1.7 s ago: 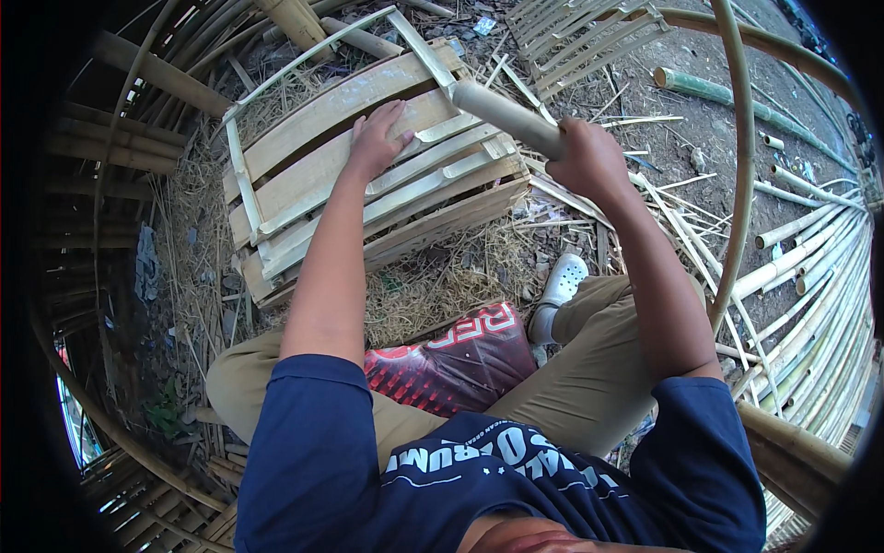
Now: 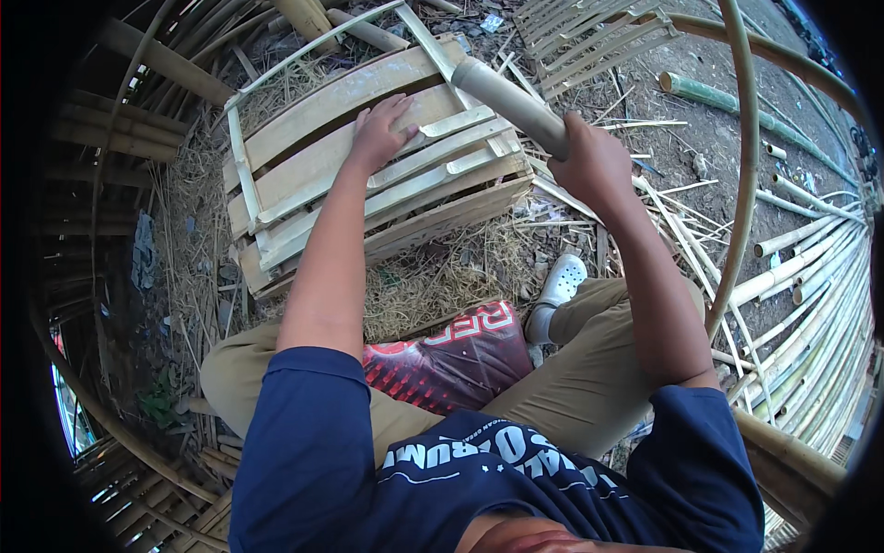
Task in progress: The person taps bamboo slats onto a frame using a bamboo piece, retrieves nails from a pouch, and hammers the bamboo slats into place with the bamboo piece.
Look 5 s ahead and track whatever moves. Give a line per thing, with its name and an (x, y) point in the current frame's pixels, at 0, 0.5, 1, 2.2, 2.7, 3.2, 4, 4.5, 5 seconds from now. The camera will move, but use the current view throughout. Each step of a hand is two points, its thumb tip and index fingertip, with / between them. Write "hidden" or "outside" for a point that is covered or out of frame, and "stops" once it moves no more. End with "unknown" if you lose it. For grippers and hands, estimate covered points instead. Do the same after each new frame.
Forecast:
short thick bamboo piece: (517, 111) (531, 75) (522, 133) (511, 125) (516, 124) (514, 114) (521, 115) (515, 125) (514, 121)

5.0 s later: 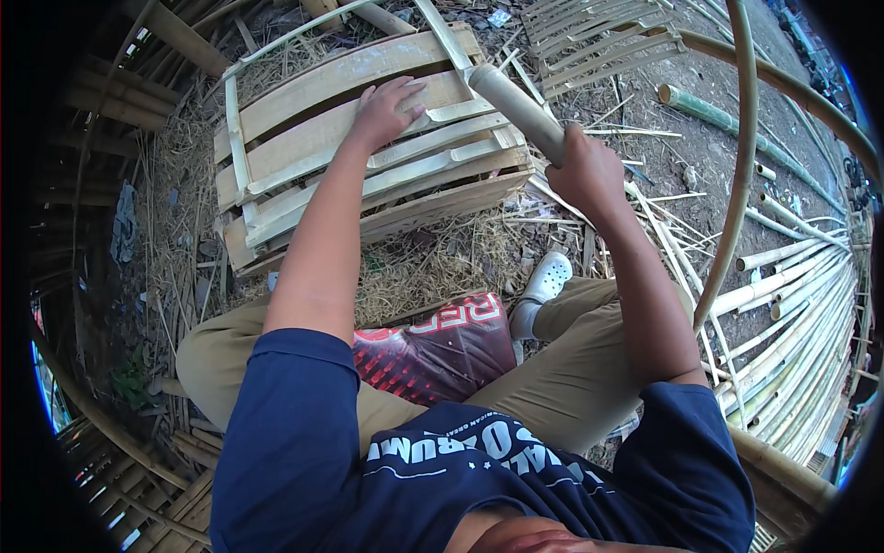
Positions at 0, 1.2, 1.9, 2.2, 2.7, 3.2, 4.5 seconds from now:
short thick bamboo piece: (522, 115) (518, 110) (529, 72) (426, 92) (381, 94) (382, 89) (395, 88)
left hand: (422, 108)/(423, 83) (420, 107)/(421, 83) (413, 111)/(414, 86) (333, 175)/(348, 130) (255, 245)/(244, 212) (253, 221)/(240, 187) (335, 281)/(339, 230)
right hand: (558, 170)/(570, 152) (549, 177)/(557, 161) (535, 128)/(560, 117) (461, 117)/(469, 87) (433, 95)/(418, 81) (435, 108)/(430, 85) (485, 92)/(486, 87)

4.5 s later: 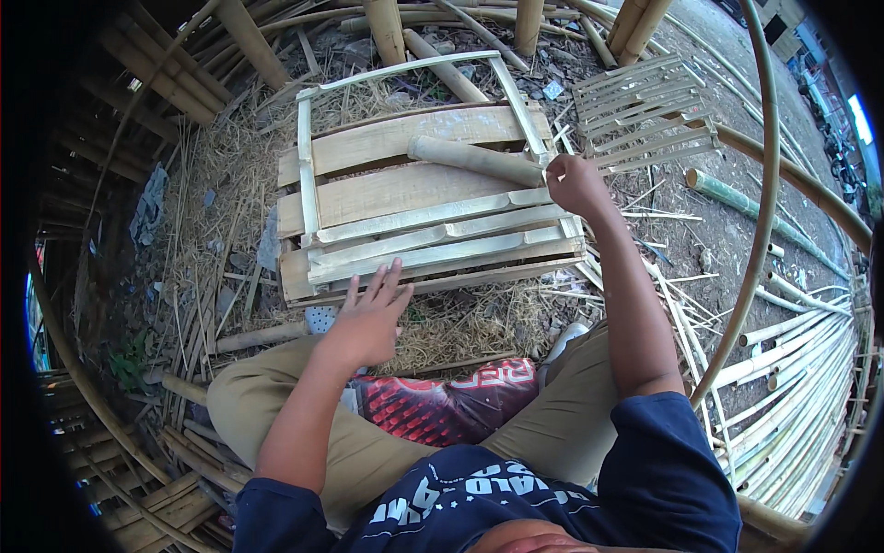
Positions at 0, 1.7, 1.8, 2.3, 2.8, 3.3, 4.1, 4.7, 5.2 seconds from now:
black plastic pouch: hidden (655, 475) (655, 475) (617, 387) (636, 386) (638, 404) (636, 386) (629, 384) (623, 388)
right hand: (551, 177)/(552, 171) outside (748, 500)/(752, 491) (609, 406)/(616, 405) (678, 405)/(673, 396) (672, 419)/(669, 399) (628, 362)/(628, 357) (613, 360)/(623, 360) (611, 382)/(617, 368)

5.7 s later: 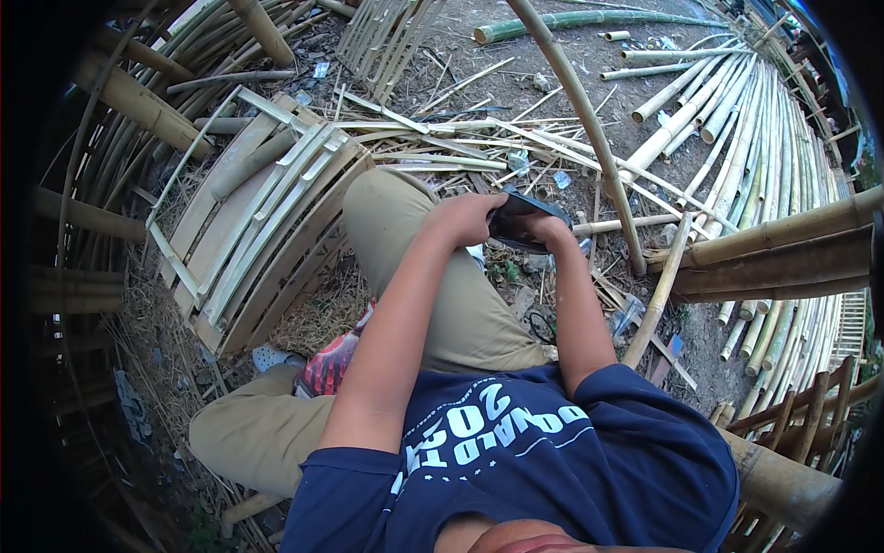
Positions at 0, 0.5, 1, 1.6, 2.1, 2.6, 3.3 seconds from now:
black plastic pouch: (525, 223) (527, 237) (519, 236) (519, 256) (535, 251) (519, 252) hidden
left hand: (485, 223)/(504, 198) (473, 234)/(490, 221) (466, 238)/(487, 228) (475, 230)/(494, 217) (473, 229)/(491, 217) (482, 229)/(505, 215) (205, 282)/(200, 243)
right hand: (506, 225)/(504, 213) (511, 245)/(511, 232) (502, 239)/(506, 224) (521, 244)/(523, 241) (523, 255)/(522, 251) (543, 275)/(545, 273) (242, 197)/(236, 178)

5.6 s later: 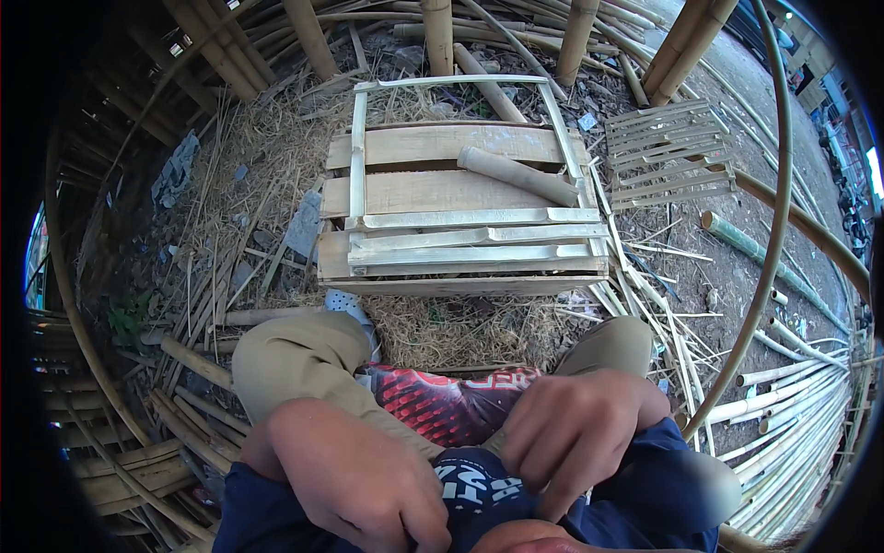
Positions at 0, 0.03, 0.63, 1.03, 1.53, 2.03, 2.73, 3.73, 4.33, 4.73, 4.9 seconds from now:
short thick bamboo piece: (517, 176) (517, 176) (517, 176) (512, 172) (487, 149) (412, 237) (315, 203) (322, 201) (314, 214) (293, 221) (285, 224)
bamboo frame with slats: (470, 177) (470, 177) (470, 177) (470, 177) (470, 177) (470, 177) (470, 177) (482, 160) (470, 160) (471, 151) (475, 137)
small metal nail: hidden hidden (430, 405) (412, 243) (417, 221) hidden hidden hidden hidden hidden hidden
left hand: outside/(391, 544) outside/(378, 552) (419, 410)/(427, 393) (414, 256)/(417, 257) (420, 230)/(423, 221) (427, 193)/(428, 191) (296, 159)/(308, 152) (292, 165)/(309, 158) (294, 173)/(311, 166) (271, 182)/(288, 171) (264, 186)/(281, 175)
right hand: (567, 506)/(546, 505) (562, 523)/(544, 519) (541, 193)/(558, 161) (541, 196)/(554, 176) (508, 194)/(521, 180) (445, 313)/(435, 291) (503, 255)/(504, 261) (518, 235)/(518, 229) (526, 200)/(523, 192) (542, 184)/(540, 171) (544, 176)/(540, 164)

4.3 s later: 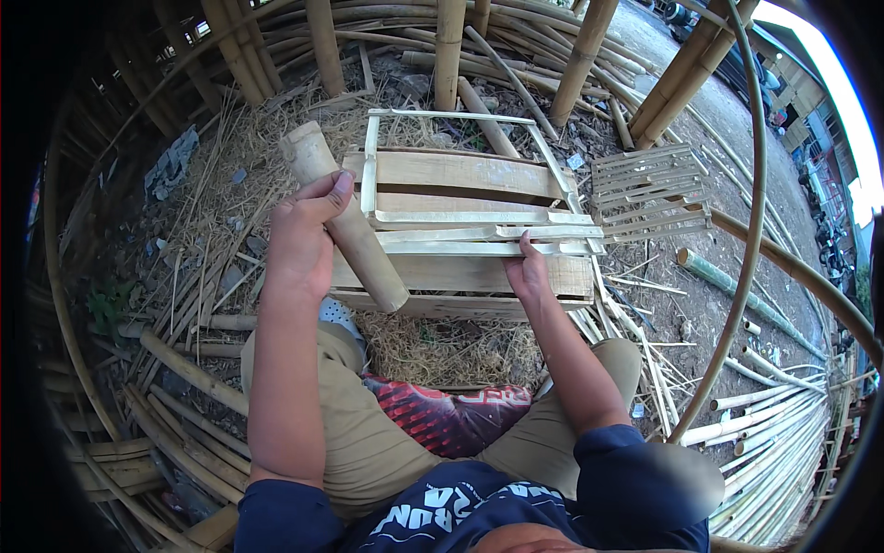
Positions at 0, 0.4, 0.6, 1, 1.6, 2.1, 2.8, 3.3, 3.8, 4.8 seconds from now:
short thick bamboo piece: (347, 217) (325, 220) (315, 222) (310, 229) (316, 229) (327, 223) (307, 213) (292, 205) (281, 200) (271, 241)
bamboo frame with slats: (477, 188) (477, 180) (483, 168) (481, 180) (471, 189) (482, 188) (498, 110) (558, 97) (558, 162) (465, 255)
left hand: (342, 173)/(350, 171) (316, 178)/(326, 173) (307, 181)/(317, 175) (301, 190)/(308, 183) (310, 189)/(319, 184) (327, 178)/(335, 173) (290, 170)/(300, 165) (253, 168)/(272, 160) (232, 168)/(252, 156) (225, 209)/(246, 195)
right hand: (525, 229)/(521, 222) (541, 215)/(539, 203) (544, 208)/(540, 197) (539, 214)/(539, 202) (521, 230)/(520, 229) (578, 228)/(566, 229) (662, 82)/(636, 92) (711, 1)/(692, 16) (634, 20)/(629, 31) (461, 140)/(478, 156)

